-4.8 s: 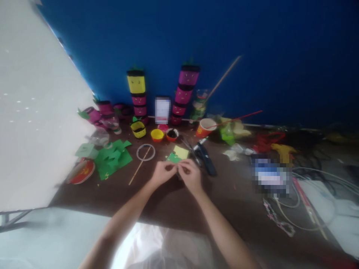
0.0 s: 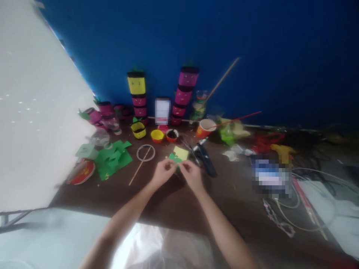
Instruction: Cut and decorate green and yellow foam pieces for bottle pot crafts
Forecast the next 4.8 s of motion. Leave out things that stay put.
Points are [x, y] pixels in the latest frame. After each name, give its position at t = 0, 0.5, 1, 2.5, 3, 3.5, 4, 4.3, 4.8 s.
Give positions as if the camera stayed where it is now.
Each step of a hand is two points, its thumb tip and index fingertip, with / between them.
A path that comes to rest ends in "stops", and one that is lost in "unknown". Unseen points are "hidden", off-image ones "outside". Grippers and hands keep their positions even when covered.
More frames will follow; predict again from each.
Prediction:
yellow foam pot with black rim: [139, 131] [139, 131] [139, 131] [139, 132] [156, 143] [164, 148] stops
tiny foam cutout: [178, 165] [178, 165] [178, 165] [181, 165] [175, 156] [172, 156] stops
left hand: [176, 165]/[175, 167] [177, 166]/[176, 167] [176, 166]/[175, 167] [139, 134]/[127, 124] [152, 144]/[142, 135] [164, 151]/[150, 140] [164, 153]/[150, 140] stops
right hand: [180, 164]/[180, 166] [179, 165]/[180, 165] [180, 165]/[180, 165] [180, 165]/[181, 166] [176, 159]/[174, 159] [173, 157]/[172, 158] stops

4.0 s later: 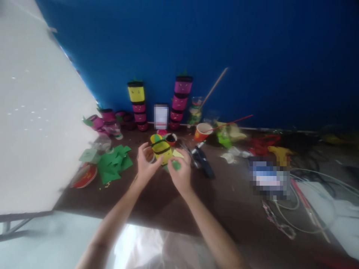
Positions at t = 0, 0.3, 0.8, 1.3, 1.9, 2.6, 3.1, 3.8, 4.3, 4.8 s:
yellow foam pot with black rim: [162, 151] [162, 151] [161, 152] [161, 152] [135, 138] [136, 134] stops
left hand: [162, 156]/[149, 143] [162, 157]/[148, 143] [162, 158]/[148, 144] [162, 158]/[148, 146] [135, 140]/[123, 134] [140, 142]/[124, 127] [141, 140]/[123, 126] [149, 155]/[144, 157] [177, 155]/[172, 156] [175, 153]/[173, 156]
right hand: [171, 160]/[170, 161] [171, 159]/[171, 160] [169, 161]/[169, 161] [169, 161]/[169, 161] [179, 168]/[177, 168] [177, 169]/[176, 170] [177, 169]/[175, 171] [181, 167]/[179, 166] [188, 164]/[186, 162] [188, 164]/[186, 161]

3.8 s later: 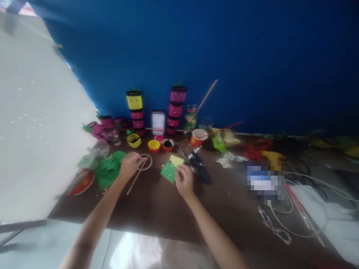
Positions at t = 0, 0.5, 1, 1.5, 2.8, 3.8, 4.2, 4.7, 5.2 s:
left hand: [146, 160]/[141, 162] [173, 160]/[169, 161] [172, 158]/[170, 161] [147, 153]/[148, 155] unknown
right hand: [178, 172]/[176, 172] [184, 169]/[182, 167] [184, 169]/[182, 166] [182, 168]/[181, 166] stops

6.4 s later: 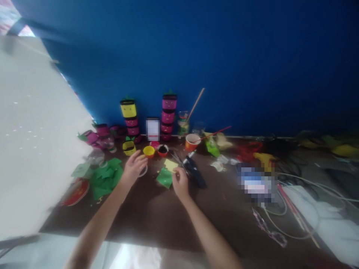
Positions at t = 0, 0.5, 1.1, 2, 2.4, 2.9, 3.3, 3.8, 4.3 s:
clear cut plastic bottle with pale cap: [199, 129] [199, 129] [199, 129] [208, 115] [211, 120] [208, 128] [203, 134] [176, 177] [177, 181]
left hand: [139, 160]/[140, 151] [155, 169]/[154, 166] [159, 168]/[165, 167] [161, 169]/[166, 169] [162, 172]/[166, 170] [161, 171]/[166, 172] [163, 174]/[166, 177] [174, 194]/[171, 177] [174, 194]/[172, 179]
right hand: [174, 173]/[173, 171] [183, 170]/[181, 168] [191, 127]/[205, 119] [205, 113]/[225, 97] [218, 112]/[234, 98] [214, 119]/[225, 108] [210, 129]/[220, 113] [180, 176]/[189, 158] [177, 183]/[185, 166]

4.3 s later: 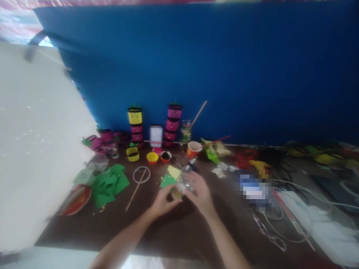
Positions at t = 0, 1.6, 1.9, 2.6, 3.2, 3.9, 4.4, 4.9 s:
clear cut plastic bottle with pale cap: [183, 188] [200, 138] [199, 138] [197, 138] hidden hidden hidden hidden
clear cut plastic bottle with green label: [99, 163] [99, 163] [99, 163] [97, 162] [143, 175] [163, 184] [170, 184] [168, 181]
dark blue hot glue gun: [193, 167] [193, 167] [193, 167] [193, 167] [193, 167] [193, 167] [193, 167] [196, 174]
left hand: [180, 201]/[177, 185] [164, 180]/[165, 175] [164, 181]/[165, 175] [109, 159]/[80, 153] [141, 172]/[124, 156] [161, 192]/[143, 167] [163, 194]/[161, 177] [165, 189]/[161, 172]
right hand: [185, 189]/[191, 173] [194, 138]/[209, 130] unknown

